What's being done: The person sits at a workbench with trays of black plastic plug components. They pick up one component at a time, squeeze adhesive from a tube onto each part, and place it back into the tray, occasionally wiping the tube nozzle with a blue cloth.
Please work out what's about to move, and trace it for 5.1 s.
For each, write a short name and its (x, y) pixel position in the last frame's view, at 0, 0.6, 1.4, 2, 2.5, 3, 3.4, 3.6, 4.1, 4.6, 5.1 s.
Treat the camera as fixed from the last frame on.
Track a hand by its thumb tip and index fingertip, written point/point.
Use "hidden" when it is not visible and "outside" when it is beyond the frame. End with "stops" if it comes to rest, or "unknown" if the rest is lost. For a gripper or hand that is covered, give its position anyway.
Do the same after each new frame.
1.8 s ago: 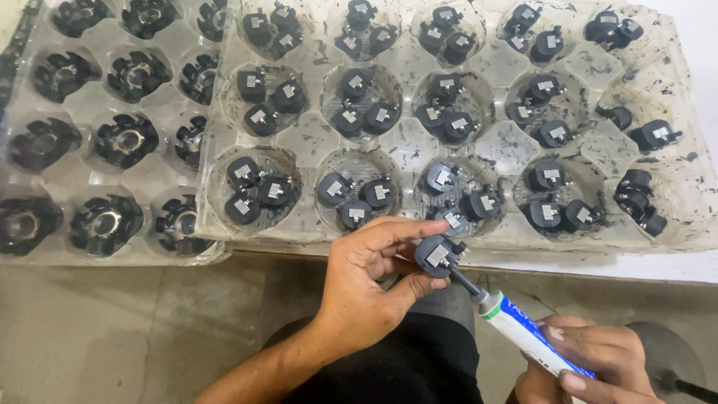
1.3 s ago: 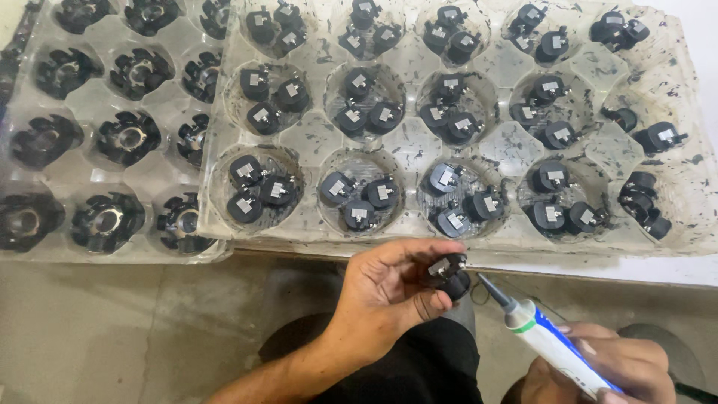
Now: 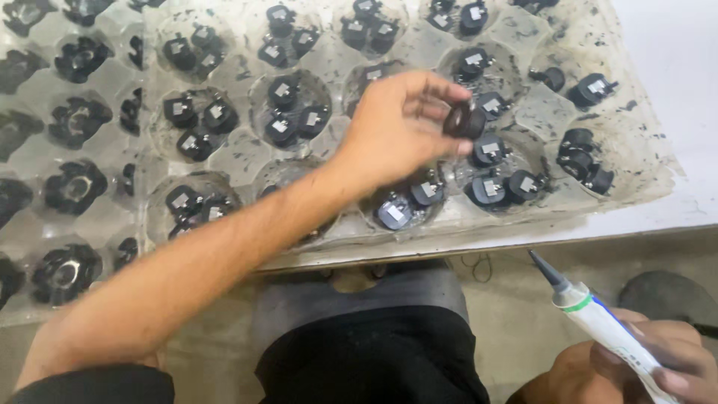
white and blue adhesive tube: (600, 325) (572, 331) (603, 328) (509, 337) (500, 338) (486, 336) (490, 335) (489, 335) (485, 328) (493, 327) (490, 334)
black plastic plug component: (464, 121) (544, 57) (568, 50) stops
black plastic plug component: (550, 79) (550, 79) (542, 66) (398, 275) (384, 269) (383, 271) (376, 275) (374, 276) (380, 285) (384, 293) (379, 298)
left hand: (462, 151)/(467, 100) (545, 31)/(552, 30) (559, 95)/(547, 79) (407, 291)/(387, 243) (395, 283)/(388, 239) (391, 293)/(390, 244) (390, 297)/(382, 247) (390, 298)/(379, 248) (396, 303)/(389, 257) (391, 309)/(395, 269) (374, 307)/(396, 277)
right hand: (610, 342)/(664, 349) (575, 341)/(618, 368) (592, 328)/(630, 347) (547, 370)/(537, 344) (533, 365)/(538, 352) (509, 365)/(519, 350) (526, 361)/(528, 337) (527, 367)/(527, 339) (504, 356)/(526, 343) (525, 353)/(523, 322) (524, 357)/(537, 336)

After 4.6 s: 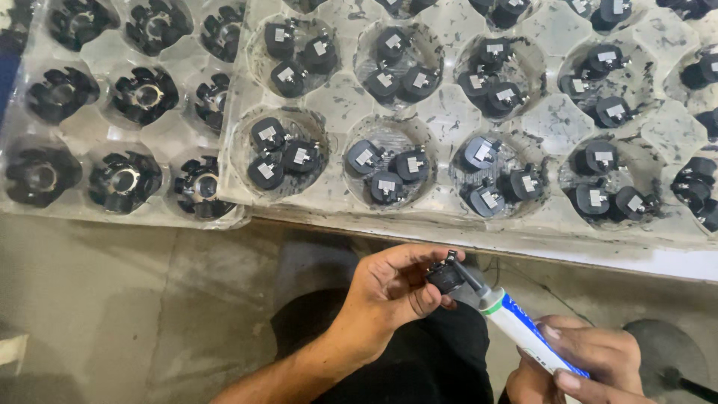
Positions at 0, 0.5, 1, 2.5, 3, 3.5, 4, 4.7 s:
white and blue adhesive tube: (524, 333) (521, 339) (629, 380) (622, 372) (552, 352) (536, 328) (542, 330) (544, 330)
black plastic plug component: (444, 275) (440, 279) (580, 161) (686, 83) stops
black plastic plug component: (710, 219) (710, 219) (710, 219) hidden (525, 250) (475, 246) (473, 248) (468, 247)
left hand: (441, 292)/(449, 254) (427, 285)/(449, 262) (567, 194)/(588, 142) (702, 209)/(716, 191) (534, 283)/(540, 191) (478, 261)/(491, 218) (467, 270)/(484, 221) (471, 275)/(480, 222)
right hand: (552, 365)/(559, 336) (552, 368)/(574, 352) (627, 390)/outside (615, 368)/(646, 389) (576, 374)/(584, 358) (534, 327)/(580, 348) (575, 367)/(579, 351) (575, 376)/(574, 336)

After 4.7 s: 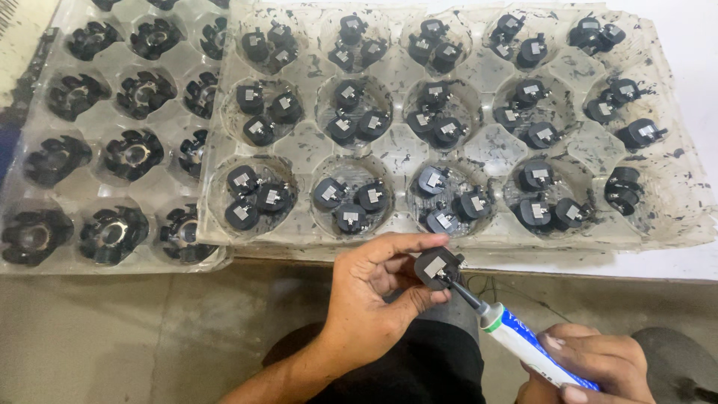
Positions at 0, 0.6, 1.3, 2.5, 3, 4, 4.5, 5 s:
white and blue adhesive tube: (525, 345) (535, 348) (623, 381) outside (654, 402) (532, 359) (540, 361) (543, 365)
black plastic plug component: (436, 268) (452, 291) (454, 280) (668, 208) stops
black plastic plug component: (624, 178) (624, 178) (624, 178) (610, 174) (611, 141) (464, 278) stops
left hand: (443, 295)/(444, 244) (440, 310)/(450, 272) (457, 300)/(459, 246) (580, 166)/(599, 184) (586, 162)/(625, 146) (453, 290)/(470, 251) (457, 299)/(466, 252) (464, 308)/(465, 254)
right hand: (559, 388)/(553, 347) (580, 397)/(564, 346) (611, 345)/(638, 351) outside (636, 379)/(642, 376) (550, 394)/(586, 387) (557, 398)/(584, 391) (549, 370)/(594, 385)

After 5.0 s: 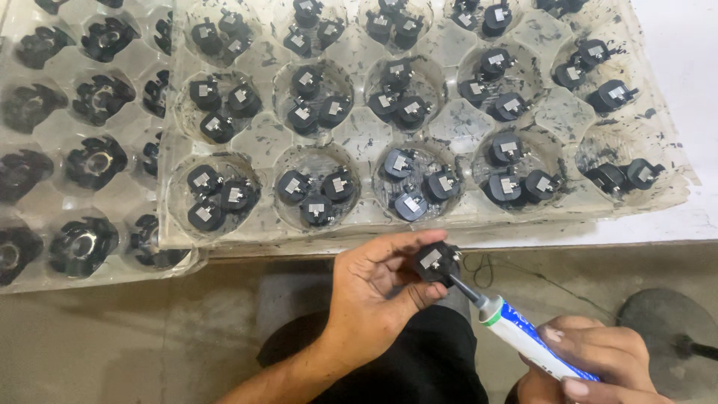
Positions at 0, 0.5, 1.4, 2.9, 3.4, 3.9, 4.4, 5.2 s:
white and blue adhesive tube: (526, 340) (530, 338) (682, 376) (583, 393) (539, 355) (530, 349) (532, 349) (537, 350)
black plastic plug component: (435, 261) (448, 283) (555, 157) (604, 135) stops
black plastic plug component: (607, 177) (607, 177) (607, 177) (486, 259) (453, 270) (447, 270) (443, 265) (453, 287)
left hand: (443, 291)/(440, 237) (443, 305)/(453, 262) (536, 185)/(556, 136) (485, 288)/(480, 215) (451, 285)/(458, 239) (446, 293)/(453, 243) (445, 290)/(448, 238) (443, 306)/(457, 265)
right hand: (533, 345)/(575, 356) (524, 331)/(583, 361) (658, 373)/(673, 390) outside (547, 364)/(599, 381) (535, 346)/(587, 373) (533, 359)/(583, 376) (533, 345)/(593, 374)

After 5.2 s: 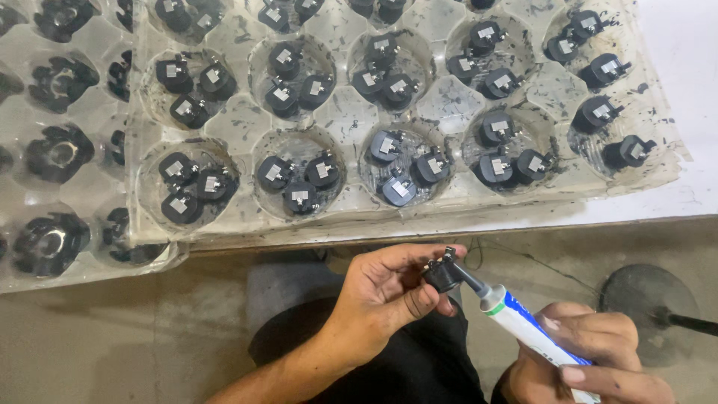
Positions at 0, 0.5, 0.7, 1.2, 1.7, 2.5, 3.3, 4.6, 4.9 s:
white and blue adhesive tube: (527, 331) (568, 335) (660, 365) (635, 356) (599, 326) (564, 307) (488, 309) (513, 311) (502, 304)
black plastic plug component: (443, 273) (450, 273) (533, 173) (564, 163) (596, 154) stops
black plastic plug component: hidden hidden hidden hidden hidden (501, 104) (386, 251) (397, 263) (400, 266)
left hand: (434, 293)/(447, 250) (451, 289)/(461, 238) (530, 202)/(537, 153) (577, 171)/(545, 118) outside (492, 137)/(496, 94) (398, 272)/(390, 219) (407, 287)/(406, 235) (403, 287)/(407, 244)
right hand: (523, 326)/(582, 353) (601, 319)/(637, 347) (668, 342)/(645, 367) (630, 347)/(630, 359) (599, 328)/(616, 345) (565, 335)/(591, 331) (490, 321)/(535, 326) (520, 304)/(559, 325) (511, 317)/(548, 314)

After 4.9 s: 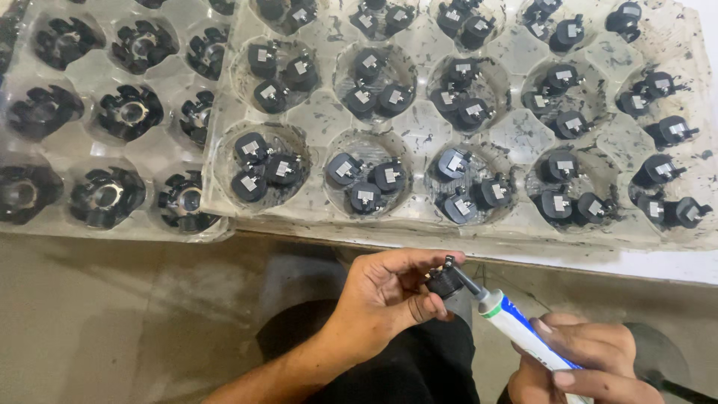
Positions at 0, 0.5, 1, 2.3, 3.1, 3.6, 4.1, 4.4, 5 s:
white and blue adhesive tube: (525, 334) (521, 337) (614, 351) (550, 325) (538, 321) (537, 331) (510, 337) (504, 332) (510, 336)
black plastic plug component: (443, 279) (439, 278) (501, 158) (647, 38) stops
black plastic plug component: (623, 25) (623, 25) (623, 25) hidden (578, 55) (447, 230) (441, 256) stops
left hand: (437, 300)/(446, 259) (427, 293)/(441, 261) (477, 189)/(499, 140) (600, 9)/(595, 5) (607, 54)/(574, 69) (448, 258)/(443, 198) (439, 268)/(443, 231) (432, 267)/(442, 230) (437, 280)/(444, 232)
right hand: (532, 348)/(573, 353) (516, 333)/(572, 357) (609, 328)/(648, 365) (548, 329)/(595, 350) (536, 326)/(577, 345) (543, 335)/(584, 351) (511, 353)/(545, 364) (500, 341)/(536, 363) (508, 337)/(545, 364)

